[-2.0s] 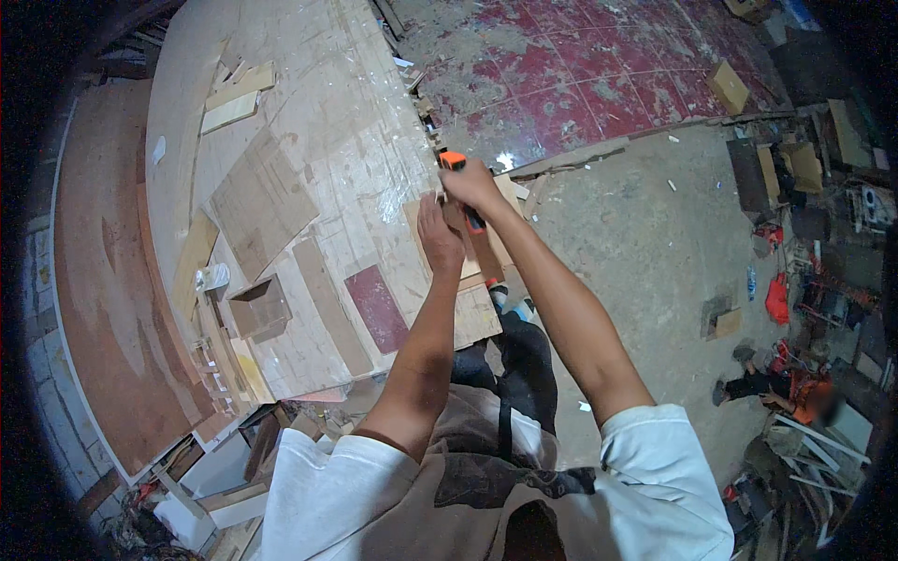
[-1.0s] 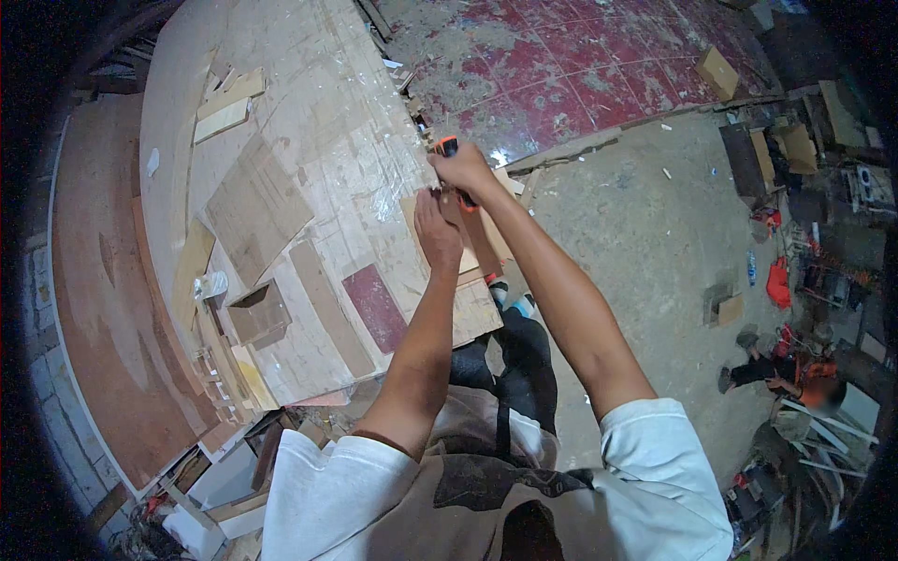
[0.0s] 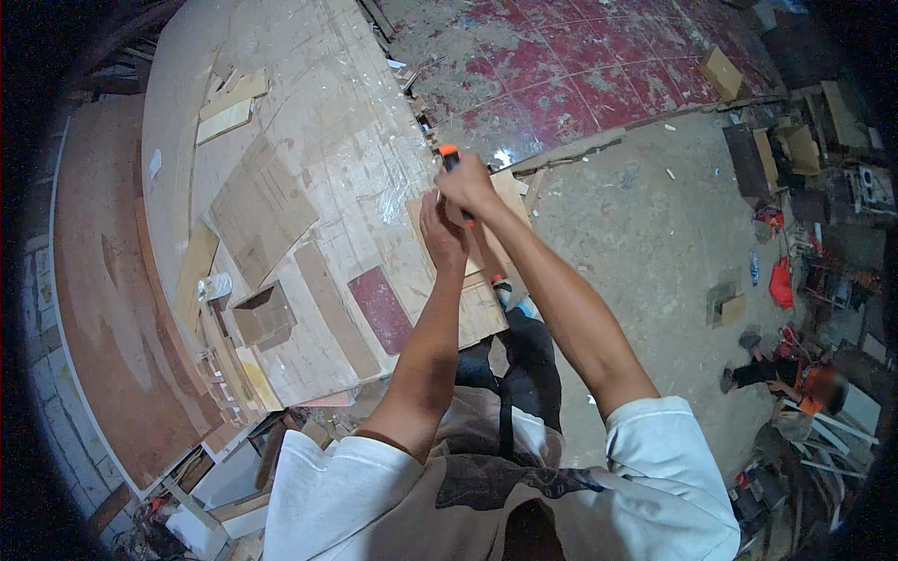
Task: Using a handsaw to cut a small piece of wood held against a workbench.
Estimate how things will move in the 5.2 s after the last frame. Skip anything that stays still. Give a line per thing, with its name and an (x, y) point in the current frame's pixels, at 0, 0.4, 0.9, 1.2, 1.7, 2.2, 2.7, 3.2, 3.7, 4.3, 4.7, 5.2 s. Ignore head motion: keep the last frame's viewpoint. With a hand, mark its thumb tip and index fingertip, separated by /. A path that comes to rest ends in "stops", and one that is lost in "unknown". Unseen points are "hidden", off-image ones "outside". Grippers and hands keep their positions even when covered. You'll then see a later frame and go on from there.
handsaw with orange and black handle: (452, 165) (478, 201) (478, 172) (481, 198) (480, 161) (524, 128) (553, 241) (556, 231) stops
right hand: (449, 180)/(457, 175) (473, 223)/(478, 226) (466, 195)/(475, 198) (471, 225)/(476, 230) (467, 171)/(473, 174) (518, 176)/(522, 172) (539, 254)/(545, 257) (539, 246)/(544, 253) stops

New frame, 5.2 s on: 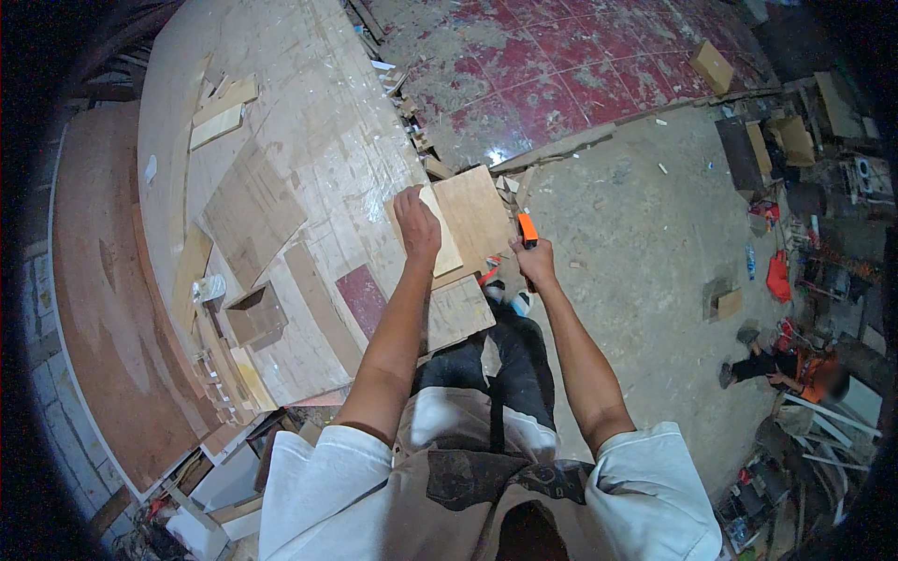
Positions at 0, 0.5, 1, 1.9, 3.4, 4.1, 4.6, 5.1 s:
handsaw with orange and black handle: (525, 223) (526, 225) (544, 233) (461, 269) (456, 256) (453, 215) (473, 288) (482, 254)
right hand: (511, 240)/(517, 248) (512, 243)/(520, 250) (530, 275)/(541, 262) (470, 328)/(468, 307) (459, 307)/(458, 273) (455, 256)/(456, 245) (470, 353)/(477, 336) (479, 317)/(488, 290)

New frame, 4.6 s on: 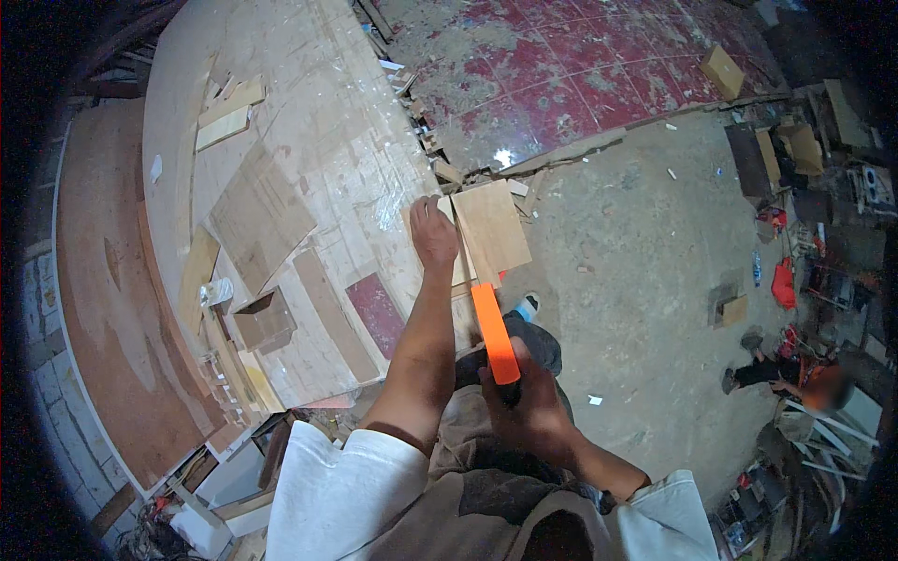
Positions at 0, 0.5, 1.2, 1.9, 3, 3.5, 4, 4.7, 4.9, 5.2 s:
handsaw with orange and black handle: (487, 306) (497, 271) (488, 312) (470, 247) (477, 259) (440, 199) (458, 218) (472, 265) (465, 245) (443, 183)
right hand: (483, 370)/(490, 353) (492, 334)/(502, 307) (486, 376)/(495, 357) (470, 304)/(467, 277) (481, 306)/(479, 293) (446, 229)/(445, 219) (463, 252)/(464, 248) (477, 312)/(477, 301) (470, 277)/(472, 267) (437, 209)/(443, 204)

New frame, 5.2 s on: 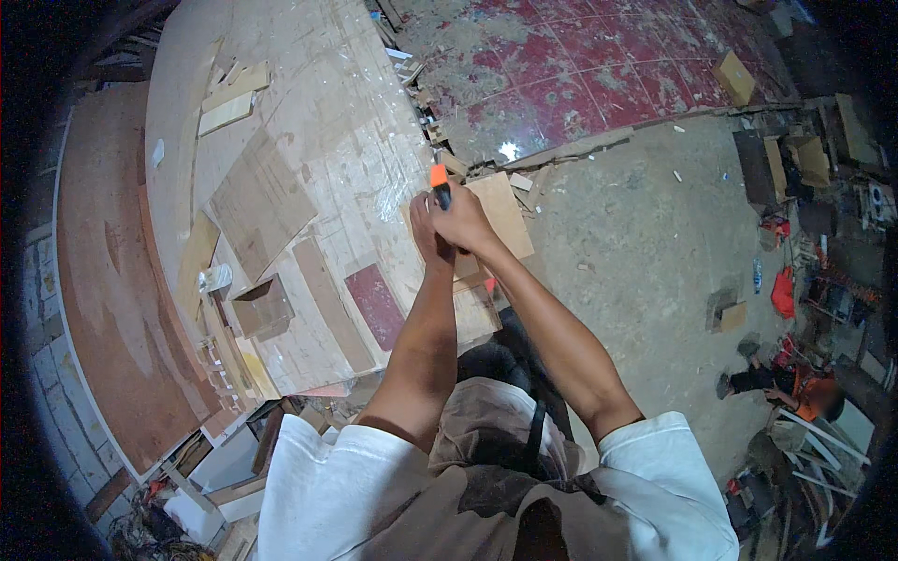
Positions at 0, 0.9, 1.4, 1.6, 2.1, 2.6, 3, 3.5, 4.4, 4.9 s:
handsaw with orange and black handle: (439, 177) (438, 184) (466, 261) (455, 170) (460, 249) (432, 164) (456, 209) (420, 164) (454, 169) (442, 201)
left hand: (447, 208)/(435, 191) (441, 210)/(430, 192) (424, 211)/(421, 193) (447, 204)/(441, 187) (434, 207)/(431, 190) (447, 206)/(437, 193) (439, 208)/(433, 192) (437, 200)/(435, 187) (447, 207)/(438, 191) (440, 210)/(432, 193)
right hand: (433, 203)/(439, 198) (430, 209)/(436, 200) (458, 302)/(460, 293) (441, 192)/(447, 190) (465, 293)/(464, 281) (423, 184)/(427, 179) (452, 247)/(461, 245) (424, 181)/(434, 178) (434, 195)/(438, 192) (434, 232)/(438, 223)

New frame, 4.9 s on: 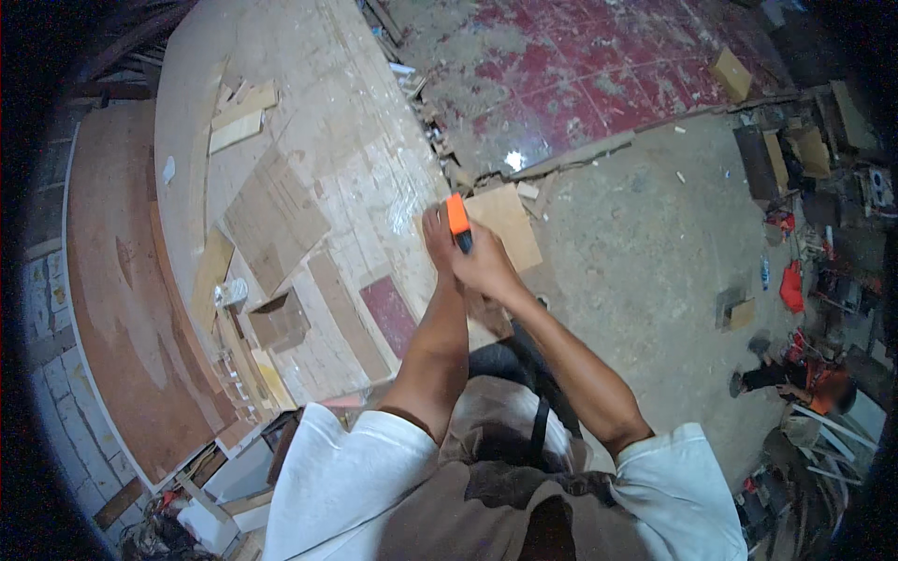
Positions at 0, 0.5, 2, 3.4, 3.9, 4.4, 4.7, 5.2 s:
handsaw with orange and black handle: (457, 213) (472, 213) (472, 228) (473, 175) (505, 248) (449, 169) (468, 197) (483, 214)
right hand: (451, 243)/(454, 234) (475, 238)/(477, 230) (460, 266)/(463, 255) (454, 201)/(457, 197) (498, 290)/(498, 287) (456, 190)/(461, 190) (455, 217)/(458, 222) (477, 235)/(482, 236)

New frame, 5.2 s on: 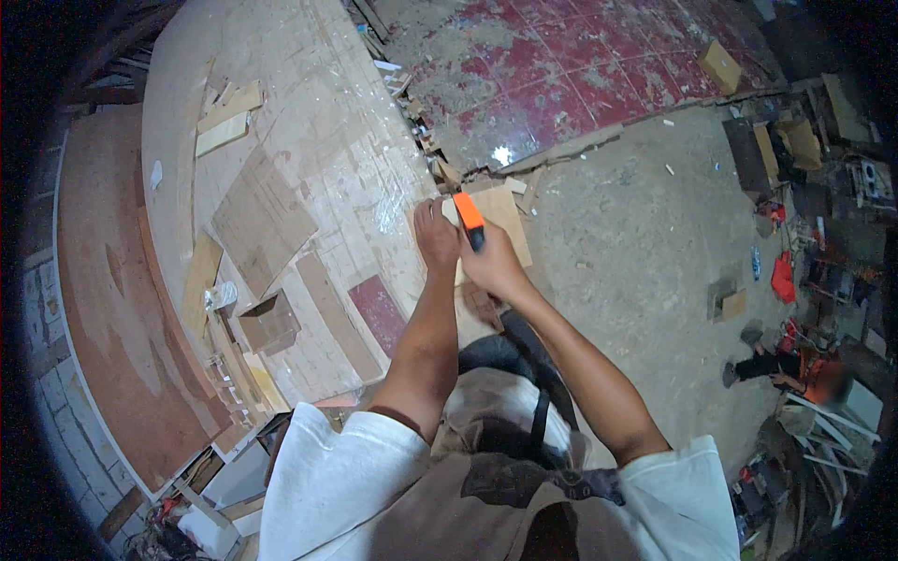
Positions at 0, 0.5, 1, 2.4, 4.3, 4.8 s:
handsaw with orange and black handle: (467, 212) (448, 164) (431, 185) (446, 197) (442, 197) (450, 183)
left hand: (445, 219)/(442, 201) (450, 209)/(439, 199) (442, 209)/(429, 195) (428, 227)/(419, 207) (436, 225)/(425, 209) (437, 226)/(427, 210)
right hand: (461, 234)/(467, 234) (440, 179)/(440, 183) (424, 208)/(428, 199) (444, 228)/(447, 216) (441, 225)/(443, 214) (437, 204)/(441, 199)

